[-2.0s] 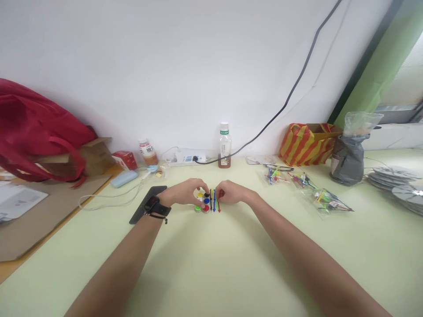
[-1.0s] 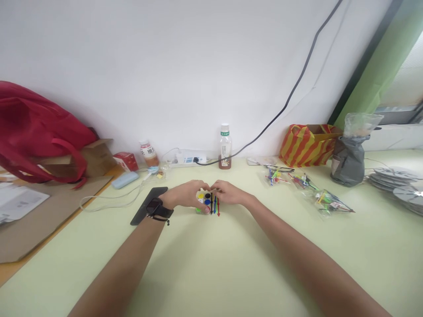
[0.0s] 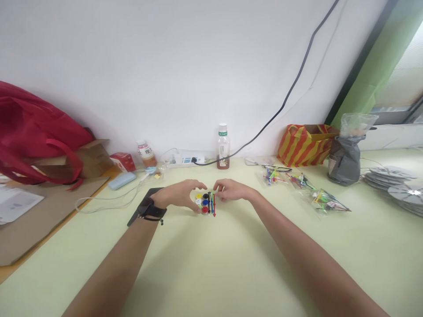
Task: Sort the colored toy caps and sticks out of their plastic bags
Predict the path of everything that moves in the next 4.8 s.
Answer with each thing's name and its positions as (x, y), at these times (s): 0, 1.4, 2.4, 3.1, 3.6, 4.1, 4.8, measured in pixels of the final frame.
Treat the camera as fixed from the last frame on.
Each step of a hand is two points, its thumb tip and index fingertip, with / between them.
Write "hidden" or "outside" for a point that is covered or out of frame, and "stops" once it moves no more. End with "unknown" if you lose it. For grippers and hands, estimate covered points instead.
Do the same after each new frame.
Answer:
clear plastic bag: (272, 175) (249, 191) hidden (267, 161) stops
yellow toy cap: hidden hidden (240, 198) (223, 180) (221, 180) (224, 180) (222, 193)
yellow toy stick: hidden hidden hidden (221, 174) (227, 179) (233, 184) (243, 194)
left hand: (202, 211)/(208, 190) (242, 198)/(240, 184) (240, 198)/(239, 199) (227, 174)/(222, 179) (225, 185)/(223, 180) (230, 187)/(225, 185) (225, 197)/(225, 193)
right hand: (218, 195)/(215, 191) (247, 179)/(253, 177) unknown

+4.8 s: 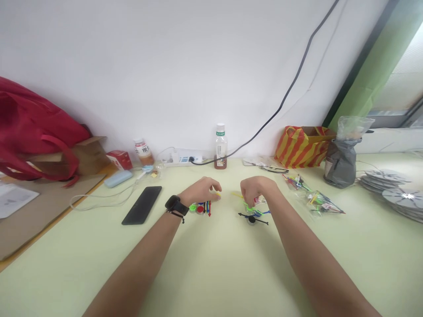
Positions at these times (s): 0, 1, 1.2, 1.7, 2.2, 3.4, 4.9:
red toy cap: (256, 200) (256, 200) (256, 200) (255, 201) (255, 202) (221, 164) (217, 202)
green toy stick: hidden (235, 179) (236, 185) (237, 201) stops
red toy stick: (252, 199) (252, 199) (252, 199) (252, 201) (252, 203) (223, 170) (243, 192)
left hand: (220, 198)/(221, 194) (230, 193)/(228, 192) (230, 199)/(231, 198) (223, 201)/(225, 195) (229, 200)/(233, 191) (224, 168)/(224, 163) (219, 207)/(220, 197)
right hand: (254, 210)/(251, 205) (238, 184)/(236, 183) (245, 195)/(242, 191) (232, 201)/(236, 198) (256, 209)/(253, 203) (222, 166)/(222, 163) (256, 221)/(252, 213)

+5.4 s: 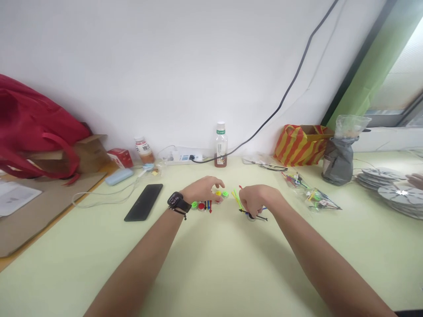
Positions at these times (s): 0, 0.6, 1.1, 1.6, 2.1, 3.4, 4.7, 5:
black toy cap: (251, 216) (237, 174) (228, 181) (227, 206) (225, 199) stops
blue toy cap: (257, 210) (257, 210) (257, 210) (257, 210) (261, 207) (231, 171) (221, 211) (218, 208)
black toy stick: (253, 215) (239, 173) (239, 178) (244, 196) stops
blue toy stick: (258, 210) (258, 210) (258, 210) (258, 210) (261, 206) (233, 174) (238, 197) (238, 197)
left hand: (223, 201)/(224, 191) (232, 170)/(232, 168) (231, 187)/(230, 187) (227, 211)/(231, 210) (228, 202)/(230, 196) (235, 177)/(232, 169) (224, 214)/(226, 213) (221, 209)/(226, 209)
right hand: (259, 217)/(254, 216) (242, 178)/(241, 177) (236, 181)/(233, 181) (251, 204)/(251, 202) (264, 212)/(263, 205) (232, 175)/(233, 173) (253, 188)/(251, 186) (270, 203)/(266, 201)

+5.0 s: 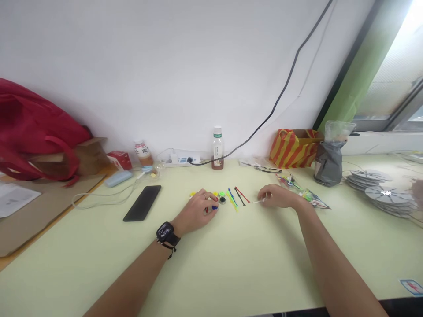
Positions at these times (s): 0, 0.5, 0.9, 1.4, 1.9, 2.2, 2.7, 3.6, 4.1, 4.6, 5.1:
white toy cap: (264, 200) (260, 204) (243, 243) (230, 210) (223, 201) (225, 205) (225, 211) (223, 207) stops
white toy stick: (260, 202) (257, 201) (241, 242) (225, 207) (224, 201) (227, 208) (236, 186) (234, 200) stops
left hand: (217, 209)/(222, 209) (217, 206)/(221, 202) (228, 217)/(231, 217) (218, 203)/(220, 202) (223, 204)/(223, 200) (225, 209)/(228, 207) (226, 215)/(225, 216) (213, 197)/(217, 190) (216, 200)/(219, 196) (221, 204)/(224, 202) (238, 230)/(235, 229)
right hand: (264, 203)/(261, 201) (255, 183)/(257, 189) (245, 221)/(248, 219) (227, 219)/(233, 212) (224, 201)/(226, 201) (227, 208)/(228, 205) (239, 191)/(233, 191) (242, 192)/(241, 194) (243, 203)/(240, 205) (242, 195)/(240, 197) (243, 192)/(241, 194)

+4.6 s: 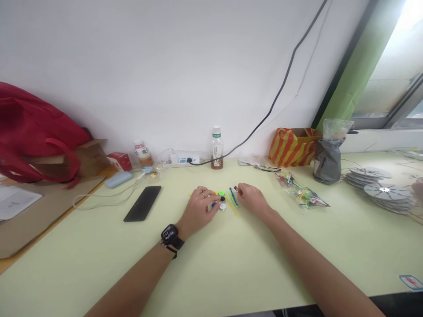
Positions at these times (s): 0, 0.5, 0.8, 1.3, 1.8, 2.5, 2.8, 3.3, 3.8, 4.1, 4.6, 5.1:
yellow toy stick: (231, 205) (231, 205) (231, 205) hidden hidden (229, 200) (227, 201) (223, 202) hidden hidden hidden hidden
green toy stick: (233, 199) (233, 199) hidden hidden hidden (230, 200) (228, 201) (224, 201) (222, 200) stops
red toy stick: (241, 191) (241, 190) hidden hidden hidden (234, 196) (232, 199) (227, 204) hidden hidden hidden hidden
black toy stick: (240, 195) (240, 195) (238, 196) hidden hidden (232, 198) (230, 199) (226, 202) hidden hidden hidden hidden
blue toy stick: (233, 196) (233, 196) (233, 196) (231, 193) (228, 194) (229, 197) (228, 198) (225, 199) (224, 199) stops
left hand: (220, 203)/(224, 201) (238, 229)/(234, 228) (237, 227)/(234, 224) (237, 226)/(235, 222) (237, 227)/(237, 221) (211, 194)/(212, 189) (196, 185)/(197, 183) (202, 191)/(204, 185) (205, 194)/(206, 185) (205, 194)/(207, 184) (210, 200)/(211, 189) (211, 206)/(212, 191)
right hand: (242, 194)/(240, 196) (242, 191)/(241, 193) (239, 196)/(239, 198) (239, 198)/(238, 200) (236, 195)/(236, 199) (235, 197)/(234, 203) (234, 202)/(231, 206) (230, 201)/(227, 203) (220, 203)/(224, 192) (214, 205)/(220, 191) (218, 207)/(224, 191) (215, 210)/(224, 190)

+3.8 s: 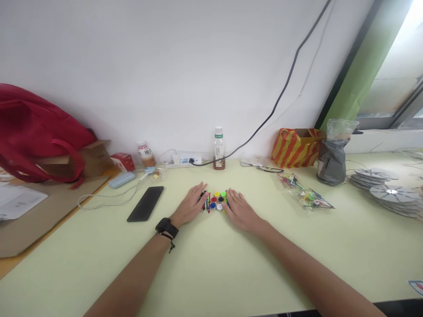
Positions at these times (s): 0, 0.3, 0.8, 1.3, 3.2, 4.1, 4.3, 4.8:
clear plastic bag: (290, 181) (290, 181) (290, 181) (290, 181) (283, 183) (258, 184) (255, 180) (263, 157)
yellow toy cap with stick: hidden hidden hidden hidden hidden (254, 187) (248, 182) (248, 194)
white toy cap with stick: hidden hidden hidden hidden hidden (258, 183) (255, 179) (258, 200)
blue toy cap with stick: hidden hidden hidden hidden hidden (263, 189) (258, 187) (270, 202)
green toy cap with stick: hidden hidden hidden hidden hidden (260, 183) (257, 181) (262, 198)
left hand: (207, 195)/(208, 185) (208, 195)/(209, 185) (212, 201)/(213, 189) (214, 207)/(214, 192) (206, 191)/(215, 185) (238, 183)/(237, 180) (245, 191)/(244, 182) (252, 203)/(251, 188)
right hand: (222, 204)/(226, 192) (217, 206)/(222, 192) (220, 208)/(226, 192) (218, 211)/(226, 191) (283, 180)/(287, 184) (256, 175)/(257, 177) (256, 173)/(259, 174) (269, 155)/(268, 155)

